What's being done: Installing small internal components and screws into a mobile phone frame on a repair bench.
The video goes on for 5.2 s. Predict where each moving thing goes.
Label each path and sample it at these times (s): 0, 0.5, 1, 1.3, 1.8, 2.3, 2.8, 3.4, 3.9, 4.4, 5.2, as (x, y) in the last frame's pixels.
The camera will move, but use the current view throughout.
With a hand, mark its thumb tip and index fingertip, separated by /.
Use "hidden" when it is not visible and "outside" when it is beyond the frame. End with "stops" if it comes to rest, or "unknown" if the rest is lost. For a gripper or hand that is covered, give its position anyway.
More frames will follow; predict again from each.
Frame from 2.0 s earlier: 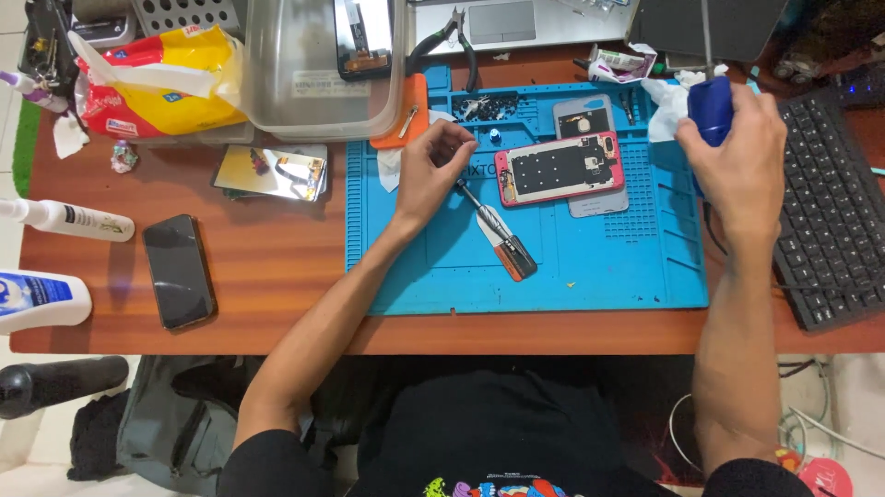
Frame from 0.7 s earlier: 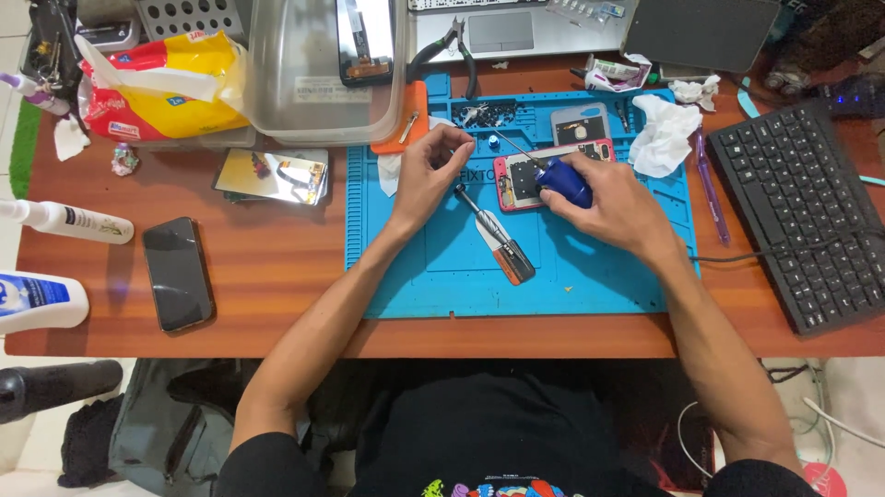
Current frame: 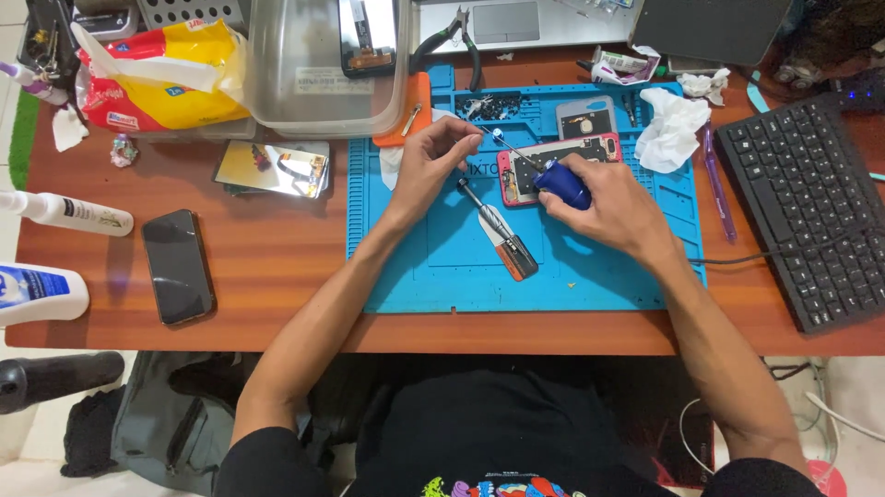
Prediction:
blue corded rotary tool: (564, 185) (562, 188) (561, 187) (557, 189) (549, 193) (550, 194) (550, 194) (554, 189) (552, 192) stops
left hand: (481, 137)/(485, 134) (481, 139)/(484, 136) (466, 129)/(471, 132) (464, 128)/(470, 133) (464, 132)/(466, 135) (465, 132)/(467, 137) (466, 133)/(467, 136) (462, 128)/(466, 129) (466, 134)/(470, 134) stops
right hand: (540, 197)/(555, 177) (537, 199)/(553, 178) (535, 200)/(551, 178) (530, 200)/(546, 181) (524, 202)/(539, 187) (524, 203)/(539, 188) (524, 204)/(537, 188) (528, 198)/(547, 180) (526, 202)/(541, 186) (522, 205)/(537, 188) (521, 205)/(535, 192)

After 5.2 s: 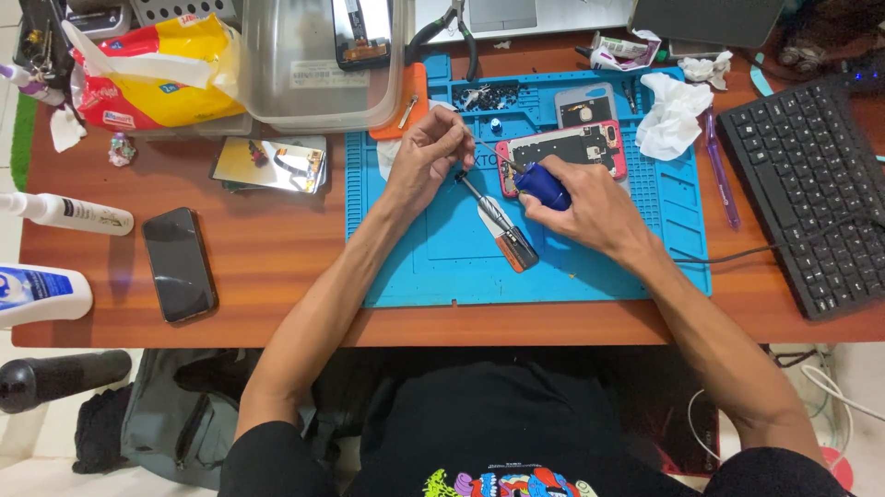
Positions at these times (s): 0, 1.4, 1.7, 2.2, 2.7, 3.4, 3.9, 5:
blue corded rotary tool: (546, 186) (669, 149) stops
metal precision screwdriver: (489, 210) (489, 210) (485, 211) (537, 153) (564, 149) (569, 149) (565, 148) (604, 108)
flat metal pry tool with black and orange grip: (507, 235) (507, 235) (507, 235) (521, 219) (517, 213) (516, 213) (515, 212) (533, 222)
left hand: (463, 127)/(463, 129) (462, 121)/(465, 126) (463, 121)/(466, 125) (480, 135)/(479, 134) (498, 164)/(499, 161) (499, 163)/(503, 163) (499, 163)/(501, 163) (534, 245)/(527, 203)
right hand: (519, 196)/(534, 182) (497, 204)/(501, 178) (480, 222)/(479, 200) (533, 168)/(521, 145) (546, 157)/(555, 144) (554, 151)/(561, 140) (547, 152)/(559, 140) (588, 120)/(655, 71)

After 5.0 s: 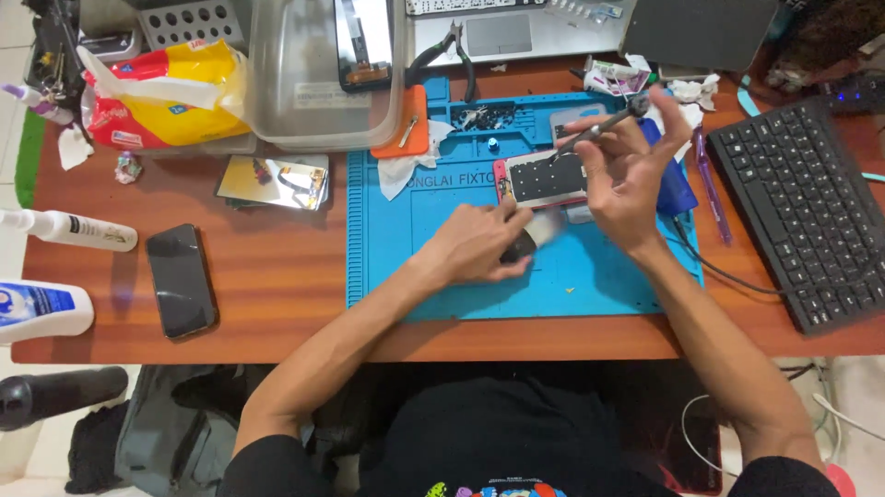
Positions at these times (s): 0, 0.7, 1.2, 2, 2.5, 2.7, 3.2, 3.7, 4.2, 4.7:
metal precision screwdriver: (597, 130) (528, 176) (526, 177) (526, 178) (524, 178) (524, 179) (534, 179) (530, 184) (531, 189) (519, 181)
left hand: (532, 260)/(525, 219) (513, 224)/(489, 201) (514, 220)/(492, 195) (514, 220)/(492, 195) (515, 220)/(494, 193) (514, 220)/(491, 199) (463, 165)/(456, 159) (468, 175)/(471, 172) (472, 169)/(473, 170) (475, 169)/(471, 171)
right hand: (582, 140)/(644, 96) (524, 196)/(537, 163) (524, 195)/(535, 164) (523, 196)/(535, 166) (522, 198)/(535, 165) (520, 201)/(535, 170) (528, 186)/(534, 178) (512, 201)/(530, 187) (524, 193)/(535, 185) (522, 191)/(522, 183)

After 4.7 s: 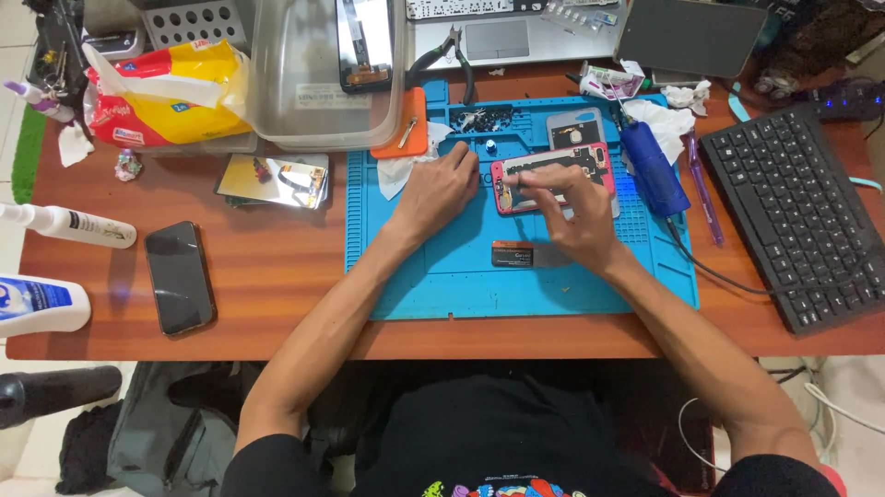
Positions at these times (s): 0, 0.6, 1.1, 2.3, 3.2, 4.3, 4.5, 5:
metal precision screwdriver: (516, 181) (523, 182) (537, 168) (549, 161) (547, 159) (521, 171) (530, 157) (521, 150)
left hand: (473, 170)/(469, 171) (466, 166)/(471, 169) (486, 182)/(486, 181) (499, 189)/(491, 190) (507, 198)/(492, 178) (510, 218)/(498, 164) stops
right hand: (519, 191)/(519, 182) (518, 197)/(524, 183) (522, 183)/(525, 168) (547, 161)/(551, 154) (546, 162)/(571, 134) (523, 176)/(534, 163) (528, 162)/(533, 149) (523, 166)/(526, 155)

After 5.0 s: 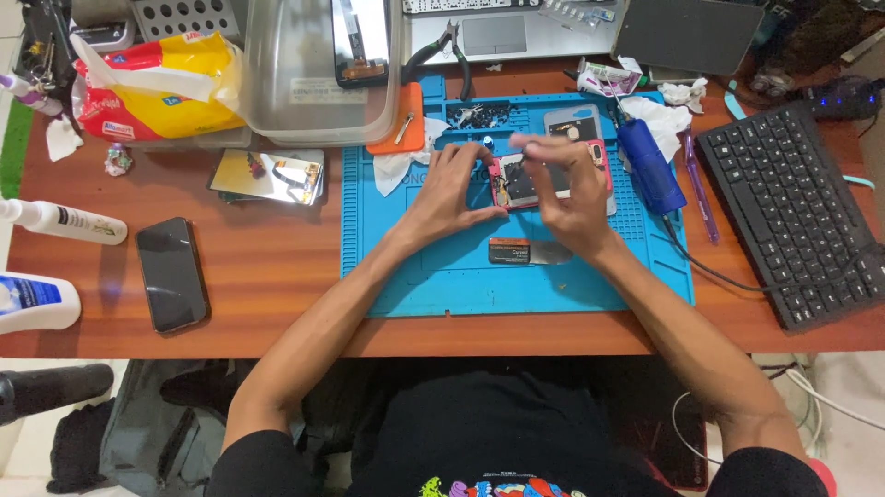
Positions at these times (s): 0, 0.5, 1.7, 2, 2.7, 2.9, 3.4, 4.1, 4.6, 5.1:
metal precision screwdriver: (519, 146) (510, 163) (521, 168) (518, 167) (572, 144) (597, 117) (617, 111) (627, 125) (623, 114) (584, 139)
pink phone frame: (550, 174) (550, 175) (552, 175) (552, 176) (525, 185) (511, 191) (502, 185) (506, 185) (520, 186) (520, 186)
grey phone back cover: (579, 162) (579, 162) (579, 162) (579, 162) (579, 162) (579, 162) (579, 162) (599, 148) (605, 137) (614, 136)
left hand: (507, 215)/(494, 163) (506, 216)/(494, 165) (507, 215)/(500, 159) (509, 218)/(508, 157) (474, 221)/(491, 166) (464, 224)/(475, 168) (451, 222)/(464, 166) (475, 218)/(472, 162) (475, 166)/(489, 132) (473, 151)/(494, 141)
right hand: (521, 163)/(524, 151) (514, 173)/(517, 163) (520, 173)/(526, 163) (521, 176)/(526, 166) (576, 140)/(605, 122) (608, 121)/(633, 101) (611, 110)/(621, 79) (601, 134)/(631, 100) (606, 109)/(627, 99) (567, 136)/(575, 125)

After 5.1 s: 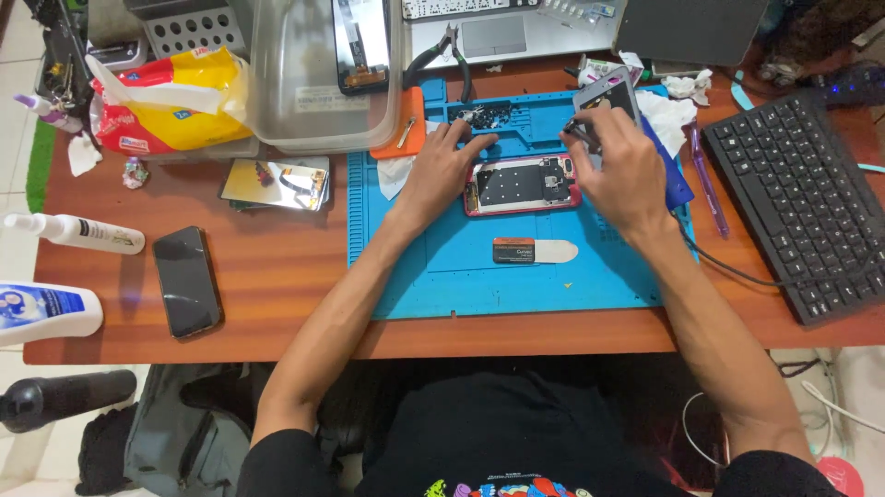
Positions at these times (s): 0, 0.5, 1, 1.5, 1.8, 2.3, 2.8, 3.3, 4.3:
metal precision screwdriver: (585, 137) (566, 149) (561, 155) (562, 154) (558, 156) (562, 155) (550, 171) (549, 173) (552, 166)
small blue and silver component: (492, 148) (492, 148) (491, 147) (491, 147) (491, 148) (502, 159) (510, 169) (510, 173) (513, 179)
left hand: (475, 152)/(496, 141) (484, 147)/(486, 140) (480, 154)/(488, 148) (486, 151)/(487, 137) (494, 147)/(490, 142) (511, 171)/(518, 148) (515, 180)/(522, 153) (512, 181)/(516, 158) (518, 188)/(516, 167)
right hand: (567, 134)/(575, 123) (555, 155)/(559, 134) (554, 159)/(549, 139) (552, 156)/(553, 140) (548, 160)/(548, 143) (546, 155)/(547, 146) (526, 169)/(527, 170) (520, 173)/(526, 173) (525, 173)/(525, 178)

